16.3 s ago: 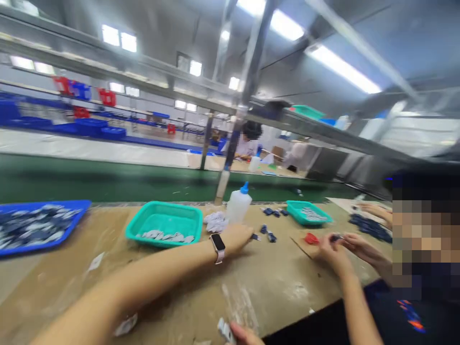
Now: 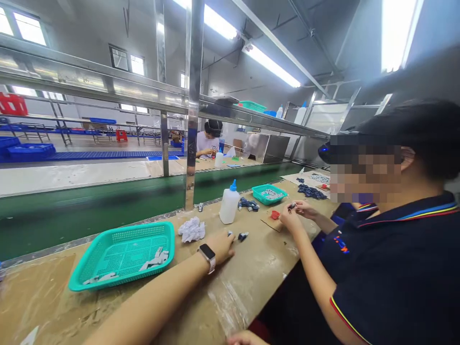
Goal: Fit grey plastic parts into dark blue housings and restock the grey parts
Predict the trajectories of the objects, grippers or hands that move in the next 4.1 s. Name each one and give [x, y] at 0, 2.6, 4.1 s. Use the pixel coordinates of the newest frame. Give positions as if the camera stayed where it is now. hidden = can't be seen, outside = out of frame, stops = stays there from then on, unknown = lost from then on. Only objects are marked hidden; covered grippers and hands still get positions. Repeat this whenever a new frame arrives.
dark blue housing with grey insert: [229, 234] [229, 244] [229, 244]

